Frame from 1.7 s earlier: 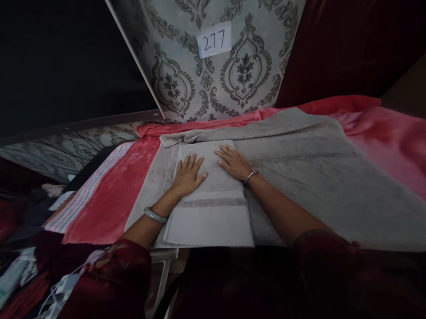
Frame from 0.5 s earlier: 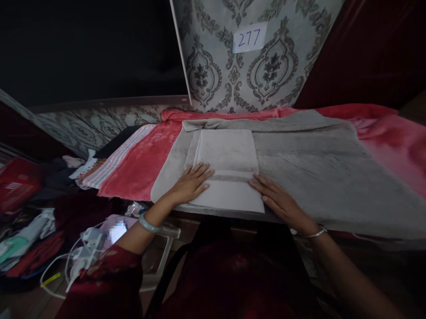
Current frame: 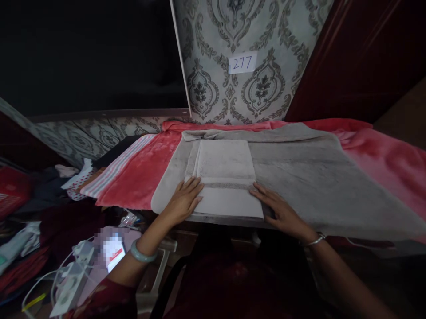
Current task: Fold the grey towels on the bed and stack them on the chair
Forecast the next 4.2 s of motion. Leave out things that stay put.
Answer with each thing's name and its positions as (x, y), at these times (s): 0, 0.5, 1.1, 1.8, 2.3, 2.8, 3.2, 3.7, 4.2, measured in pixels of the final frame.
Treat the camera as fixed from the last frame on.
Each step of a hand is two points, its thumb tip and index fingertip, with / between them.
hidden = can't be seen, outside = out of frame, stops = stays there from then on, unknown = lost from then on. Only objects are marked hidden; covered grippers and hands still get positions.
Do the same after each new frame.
folded grey towel with white band: (226, 172) (224, 169) (226, 163) (202, 167) (212, 149) (220, 170) (221, 166) (234, 168) (235, 168)
left hand: (201, 198)/(205, 185) (219, 217)/(228, 193) (201, 199)/(219, 183) (137, 151)/(139, 145) unknown
right hand: (266, 215)/(249, 190) (257, 201)/(245, 190) (251, 185)/(255, 165) (238, 177)/(233, 170) (275, 114)/(274, 120) (259, 155)/(258, 149) (259, 154)/(261, 141) (270, 161)/(269, 154) (244, 146)/(243, 138)

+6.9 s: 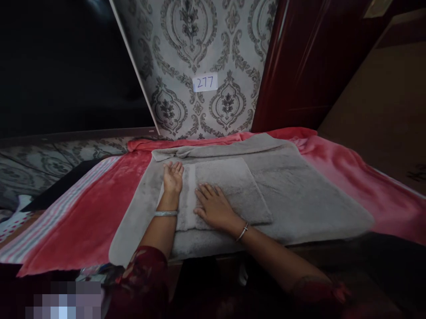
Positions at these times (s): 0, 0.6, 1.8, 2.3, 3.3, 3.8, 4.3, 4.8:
left hand: (163, 165)/(172, 160) (165, 164)/(173, 160) (177, 174)/(178, 174) (181, 181)/(180, 172) (183, 181)/(179, 171) (183, 181)/(179, 171) (181, 181)/(178, 172) (175, 181)/(176, 172)
right hand: (193, 209)/(195, 191) (242, 204)/(242, 187) (212, 171)/(215, 163) (244, 174)/(249, 164) (242, 207)/(246, 190) (193, 178)/(193, 167) (233, 166)/(233, 160) (185, 179)/(183, 168)

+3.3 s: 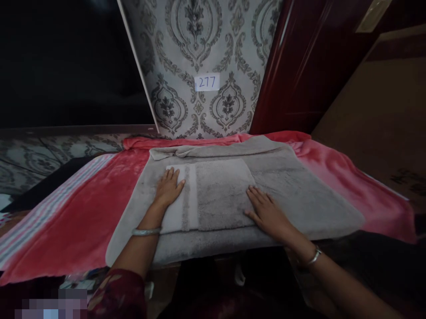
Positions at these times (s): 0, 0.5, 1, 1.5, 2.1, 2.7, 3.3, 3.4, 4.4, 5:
left hand: (183, 181)/(178, 171) (182, 181)/(178, 171) (181, 181)/(178, 171) (174, 181)/(175, 172) (175, 181)/(176, 172) (178, 197)/(177, 185) (171, 211)/(173, 197) (171, 212)/(173, 198) (171, 189)/(167, 194) (172, 194)/(170, 193)
right hand: (243, 208)/(246, 191) (194, 178)/(193, 167) (233, 166)/(232, 161) (186, 178)/(183, 167) (204, 176)/(206, 166) (221, 197)/(217, 184) (242, 208)/(241, 192) (251, 209)/(249, 192) (246, 179)/(243, 173) (246, 179)/(242, 174)

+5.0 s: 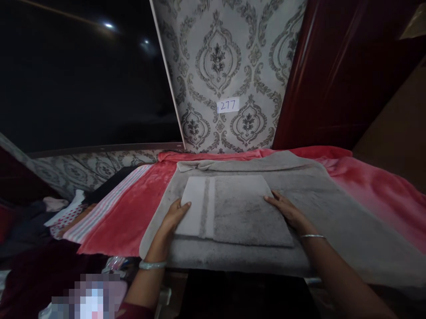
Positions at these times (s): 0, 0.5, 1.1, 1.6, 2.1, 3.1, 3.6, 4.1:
left hand: (193, 203)/(192, 201) (194, 201)/(192, 203) (186, 195)/(184, 186) (203, 191)/(202, 182) (204, 189)/(202, 181) unknown
right hand: (264, 195)/(262, 190) (264, 196)/(261, 188) (263, 191)/(262, 177) (211, 192)/(209, 182) (260, 186)/(259, 179) (269, 228)/(266, 210) (234, 205)/(229, 190) (198, 191)/(200, 181)

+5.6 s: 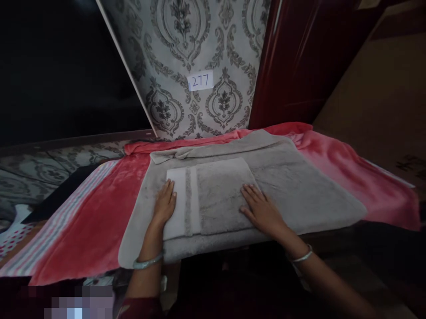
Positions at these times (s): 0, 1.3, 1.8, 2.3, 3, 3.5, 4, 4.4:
folded grey towel with white band: (212, 194) (211, 194) (213, 178) (213, 202) (215, 204) (216, 204) (205, 200) (209, 206)
left hand: (174, 193)/(174, 182) (175, 196)/(175, 195) unknown
right hand: (240, 207)/(239, 191) (245, 179)/(242, 169) (254, 162)/(259, 146) (249, 207)/(253, 190) (229, 170)/(227, 165) (218, 172)/(223, 175) (236, 180)/(234, 182) (231, 185)/(230, 176)

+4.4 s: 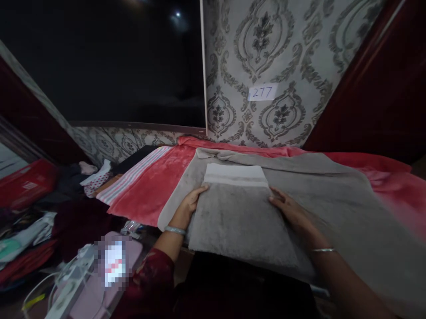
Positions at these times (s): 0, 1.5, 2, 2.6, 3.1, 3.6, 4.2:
folded grey towel with white band: (238, 208) (234, 202) (246, 187) hidden hidden hidden hidden
right hand: (268, 197)/(267, 189) (271, 191)/(265, 183) (264, 195)/(267, 175) unknown

